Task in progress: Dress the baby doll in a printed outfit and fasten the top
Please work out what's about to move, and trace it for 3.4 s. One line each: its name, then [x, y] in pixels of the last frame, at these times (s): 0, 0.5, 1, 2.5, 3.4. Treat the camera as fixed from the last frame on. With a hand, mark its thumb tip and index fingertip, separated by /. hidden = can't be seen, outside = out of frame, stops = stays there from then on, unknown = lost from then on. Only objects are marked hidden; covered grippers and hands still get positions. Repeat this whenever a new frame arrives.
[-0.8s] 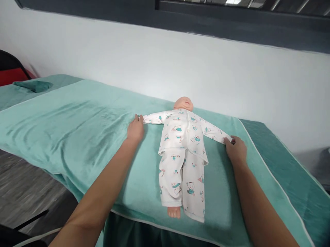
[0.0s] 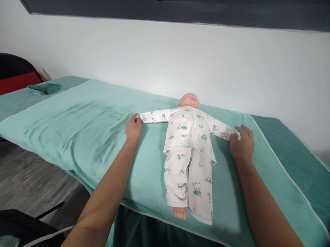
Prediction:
left hand: [139, 117]/[138, 113] [139, 119]/[140, 114] [141, 135]/[142, 131] [165, 211]/[165, 211] [180, 133]/[176, 124]
right hand: [234, 134]/[233, 127] [223, 132]/[225, 126] [209, 194]/[210, 177] [216, 211]/[211, 202] [207, 132]/[201, 131]

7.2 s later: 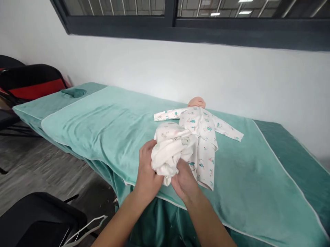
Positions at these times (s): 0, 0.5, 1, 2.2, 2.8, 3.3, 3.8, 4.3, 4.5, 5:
white printed baby top: [199, 124] [199, 124] [199, 124] [196, 130] [197, 130] [196, 131] [198, 130] stops
crumpled cream baby garment: [172, 150] [216, 151] [256, 152] stops
left hand: [167, 161]/[163, 143] [166, 152]/[165, 140] [197, 113]/[202, 109] [195, 110]/[200, 109] [196, 110]/[201, 109] [196, 111]/[203, 110] [197, 111]/[201, 111] [200, 115]/[201, 116] stops

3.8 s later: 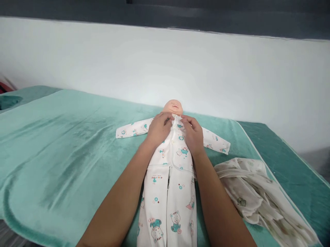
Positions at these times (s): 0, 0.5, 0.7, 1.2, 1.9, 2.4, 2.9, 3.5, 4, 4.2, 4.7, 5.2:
left hand: [169, 120]/[175, 119] [172, 127]/[174, 128] [173, 127]/[174, 128] [172, 125]/[174, 128] [172, 126]/[174, 127] [175, 128]/[176, 128] [173, 131]/[178, 128] [172, 137]/[178, 131] [172, 141]/[174, 142] [172, 144]/[172, 143] stops
right hand: [184, 120]/[180, 120] [183, 129]/[176, 131] [182, 129]/[176, 131] [181, 129]/[175, 130] [179, 129]/[174, 128] [180, 129]/[175, 132] [178, 131]/[177, 137] [175, 136]/[175, 140] [175, 139]/[175, 142] [174, 141]/[174, 143] stops

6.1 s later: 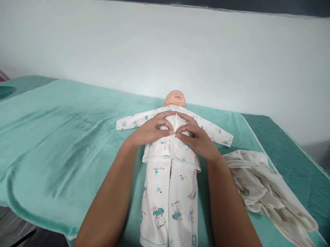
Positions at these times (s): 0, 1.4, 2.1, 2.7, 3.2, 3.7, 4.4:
left hand: [175, 132]/[174, 135] [176, 133]/[177, 134] [178, 139]/[178, 132] [180, 131]/[177, 122] [174, 120]/[169, 124] [135, 119]/[137, 118] [145, 113]/[152, 112]
right hand: [176, 134]/[176, 136] [175, 136]/[176, 137] [174, 132]/[180, 135] [195, 121]/[197, 126] [192, 122]/[193, 116] [218, 134]/[214, 131] [198, 120]/[191, 116]

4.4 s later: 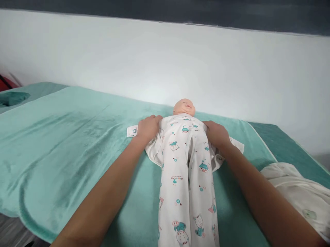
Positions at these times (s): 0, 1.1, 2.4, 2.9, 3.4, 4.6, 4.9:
white printed baby top: [180, 137] [158, 143] [157, 143] [184, 144] [217, 152] [214, 151] [218, 152]
baby doll: [185, 145] [185, 145] [188, 145] [185, 146] [185, 146] [177, 143] [179, 145]
left hand: [156, 121]/[161, 119] [148, 121]/[153, 117] [150, 122]/[151, 118] [146, 126]/[148, 113] [211, 135]/[208, 132] [197, 123]/[199, 117] [200, 125]/[202, 120]
right hand: [207, 128]/[200, 124] [167, 127]/[163, 123] [163, 121]/[160, 118] [216, 138]/[210, 127] [219, 133]/[215, 129] [228, 136]/[227, 133] [231, 135]/[233, 129]

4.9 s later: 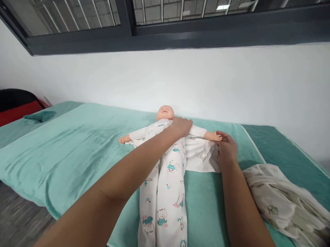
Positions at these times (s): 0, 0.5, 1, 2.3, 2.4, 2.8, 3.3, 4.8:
white printed baby pants: [164, 185] [164, 185] [162, 183] [161, 199] [160, 199] [161, 191] [158, 197] outside
left hand: [185, 130]/[188, 126] [180, 129]/[178, 126] [163, 132]/[160, 127] [150, 166]/[145, 162] [149, 162]/[144, 163] [152, 159]/[149, 156] [151, 186]/[146, 175] outside
right hand: [214, 139]/[217, 133] [206, 139]/[203, 130] [172, 134]/[176, 128] [176, 166]/[182, 167] [177, 163]/[182, 166] [176, 163]/[181, 162] [169, 197]/[177, 186] outside

